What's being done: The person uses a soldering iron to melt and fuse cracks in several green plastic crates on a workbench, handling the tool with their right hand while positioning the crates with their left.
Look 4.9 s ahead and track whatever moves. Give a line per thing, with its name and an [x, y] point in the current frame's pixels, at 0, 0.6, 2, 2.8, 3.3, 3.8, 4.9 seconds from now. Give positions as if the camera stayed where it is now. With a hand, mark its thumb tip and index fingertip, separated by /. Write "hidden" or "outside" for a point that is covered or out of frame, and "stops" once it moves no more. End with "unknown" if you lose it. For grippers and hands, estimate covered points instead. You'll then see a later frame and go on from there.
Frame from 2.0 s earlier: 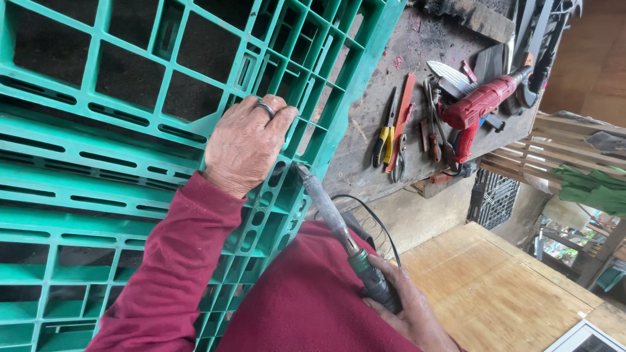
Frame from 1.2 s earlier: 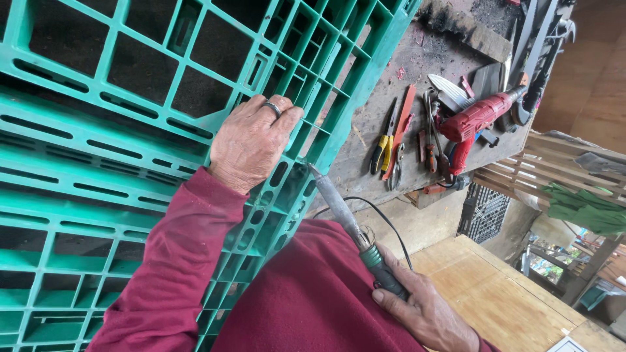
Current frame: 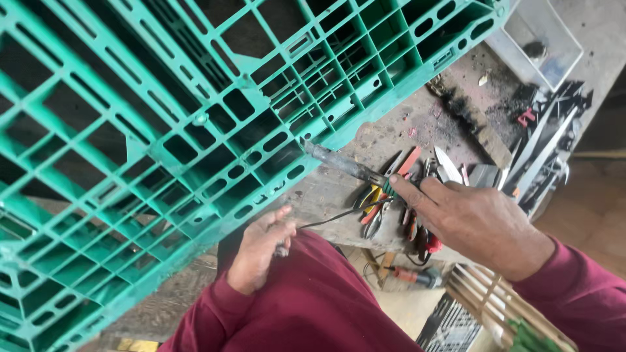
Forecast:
soldering iron with green and black handle: [374, 177] [393, 164] [352, 171] [343, 163] [340, 161] [332, 162] [371, 192]
small grey-white wad of cloth: [282, 250] hidden hidden hidden hidden hidden [262, 63]
left hand: [290, 224]/[291, 205] [324, 193]/[318, 180] [234, 178]/[220, 157] [273, 79]/[267, 66] [271, 70]/[259, 54] [269, 68]/[254, 54] [268, 66]/[261, 53]
right hand: [438, 214]/[403, 183] [459, 187]/[410, 161] [401, 194]/[368, 158] [402, 180]/[358, 157] [397, 175]/[354, 154] [394, 179]/[348, 155] [399, 237]/[388, 197]

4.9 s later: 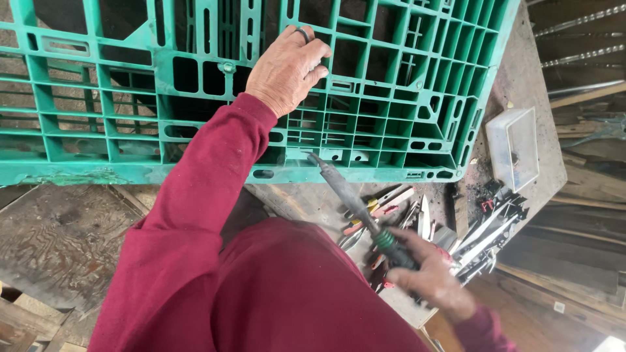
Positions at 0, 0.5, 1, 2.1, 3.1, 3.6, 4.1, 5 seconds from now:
soldering iron with green and black handle: [372, 224] [345, 234] [344, 233] [291, 241] [280, 259] [266, 233] [267, 225] [266, 225]
left hand: [324, 70]/[324, 56] [328, 71]/[327, 56] [332, 72]/[331, 57] [329, 83]/[337, 69] [322, 83]/[334, 63] [311, 77]/[340, 50] [316, 72]/[345, 50] [318, 72]/[345, 43]
right hand: [388, 275]/[383, 234] [370, 262]/[346, 262] [370, 261]/[348, 264] [274, 295]/[301, 262] [248, 309]/[287, 283] [225, 278]/[267, 254] [225, 265]/[267, 245] [221, 270]/[266, 251]

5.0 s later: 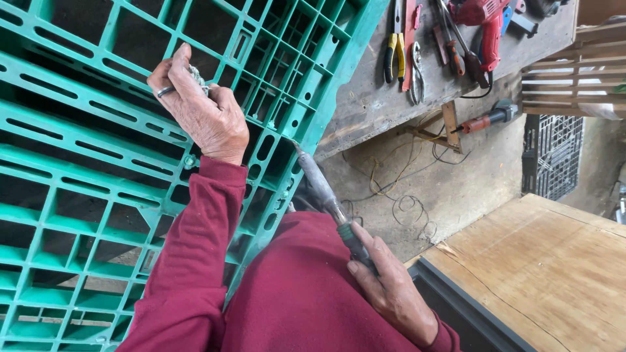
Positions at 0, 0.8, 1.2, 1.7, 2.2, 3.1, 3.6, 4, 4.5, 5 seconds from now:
soldering iron with green and black handle: [337, 214] [372, 224] [367, 209] [346, 133] [355, 78] [398, 82] [379, 100] [369, 133] [367, 129] [376, 126]
small grey-white wad of cloth: [199, 80] hidden hidden hidden hidden [280, 159] [270, 202] hidden hidden hidden
left hand: [212, 88]/[189, 50] [290, 174]/[297, 158] [290, 169]/[290, 163] [294, 156]/[296, 141] [277, 161]/[279, 143] [285, 168]/[276, 160] [275, 204]/[259, 191] [292, 200]/[271, 189] [297, 207]/[281, 197] [296, 200]/[278, 187]
right hand: [352, 269]/[358, 226] [382, 281]/[377, 232] [374, 267]/[369, 218] [360, 181]/[364, 137] [376, 138]/[366, 93] [451, 125]/[407, 105] [433, 113]/[394, 93] [420, 130]/[382, 115] [416, 129]/[380, 110] [425, 128]/[390, 107]

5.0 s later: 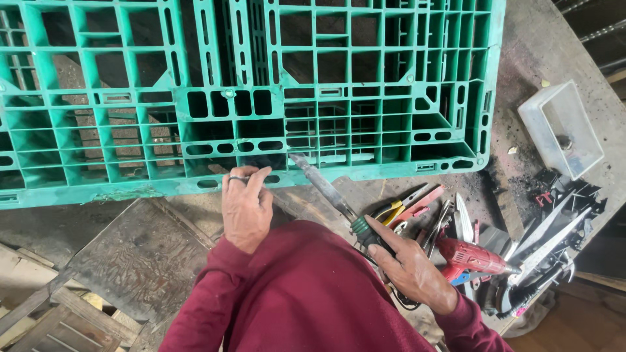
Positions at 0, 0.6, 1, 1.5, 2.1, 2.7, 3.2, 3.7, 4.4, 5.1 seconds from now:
soldering iron with green and black handle: [351, 215] [341, 217] [322, 215] [297, 227] [263, 211] [253, 204] [252, 199] [260, 183] [279, 198] [295, 212]
small grey-white wad of cloth: hidden [258, 151] [285, 97] [286, 95] [285, 94] [285, 90] [284, 88] [283, 88] [279, 87] [277, 84]
left hand: [262, 188]/[268, 167] [258, 156]/[263, 134] [290, 108]/[294, 80] [294, 107]/[297, 89] [291, 107]/[297, 89] [290, 104]/[296, 86] [291, 101]/[295, 83] [290, 101]/[294, 82] [288, 103]/[290, 81] [288, 95]/[287, 76]
right hand: [373, 249]/[370, 217] [357, 257]/[359, 220] [330, 255]/[339, 219] [305, 268]/[307, 239] [262, 248]/[265, 226] [242, 234]/[245, 217] [258, 236]/[231, 213] [271, 231]/[242, 202] [300, 244]/[263, 226] [291, 244]/[309, 217]

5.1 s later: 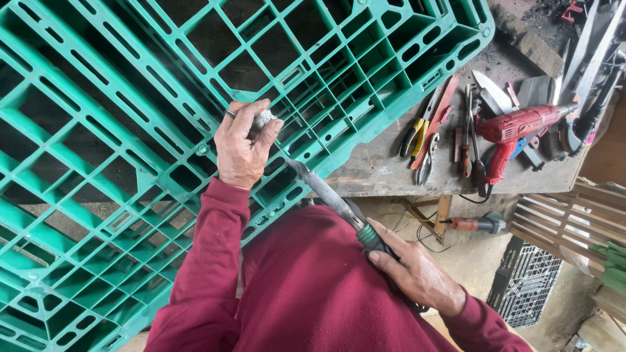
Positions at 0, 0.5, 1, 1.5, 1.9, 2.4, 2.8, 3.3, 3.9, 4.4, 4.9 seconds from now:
soldering iron with green and black handle: [356, 222] [358, 219] [360, 218] [361, 216] [378, 208] [376, 216] [376, 217] [363, 219] [365, 208] [376, 213] [376, 220]
small grey-white wad of cloth: [264, 119] [263, 120] [263, 120] [263, 121] [261, 165] [259, 143] [258, 125] [257, 102] [268, 87] [266, 85] [264, 83]
left hand: [281, 124]/[267, 105] [281, 124]/[266, 105] [281, 125]/[267, 105] [281, 126]/[267, 104] [267, 181]/[274, 163] [271, 182]/[279, 168] [271, 180]/[275, 173] [267, 105]/[257, 96] [281, 91]/[268, 83] stops
right hand: [373, 255]/[369, 217] [372, 251]/[371, 214] [376, 248]/[371, 211] [376, 246]/[373, 207] [388, 253]/[381, 221] [382, 261]/[386, 223] [391, 261]/[395, 216] [387, 258]/[381, 214] [400, 251]/[389, 213] [406, 256]/[396, 215] [406, 258]/[396, 223]

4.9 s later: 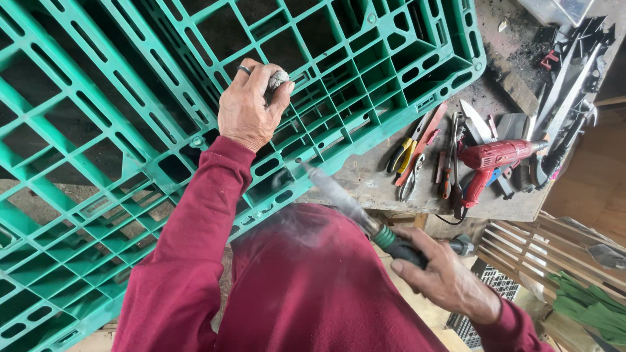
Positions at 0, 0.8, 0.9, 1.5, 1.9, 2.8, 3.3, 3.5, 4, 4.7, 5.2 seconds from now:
soldering iron with green and black handle: [372, 226] [356, 227] [358, 227] [349, 226] [354, 232] [365, 226] [369, 223] [369, 227] [344, 232] [296, 231] [300, 190]
small grey-white wad of cloth: [279, 79] [276, 79] [276, 78] [276, 79] [273, 78] [269, 127] [289, 158] [277, 161] [261, 126] [237, 76] [245, 84]
left hand: [292, 86]/[280, 79] [289, 83]/[278, 75] [290, 82]/[277, 73] [289, 84]/[277, 76] [287, 84]/[275, 75] [272, 135]/[271, 112] [283, 166]/[288, 155] [277, 171]/[285, 163] [272, 165]/[272, 156] [246, 85]/[242, 72] [251, 92]/[250, 74]
right hand: [398, 265]/[390, 230] [389, 247]/[375, 261] [389, 248]/[377, 262] [382, 239]/[365, 253] [386, 247]/[368, 259] [392, 259]/[362, 243] [384, 266]/[362, 239] [381, 269]/[363, 241] [340, 282]/[339, 245] [290, 278]/[314, 239] [325, 243]/[317, 199]

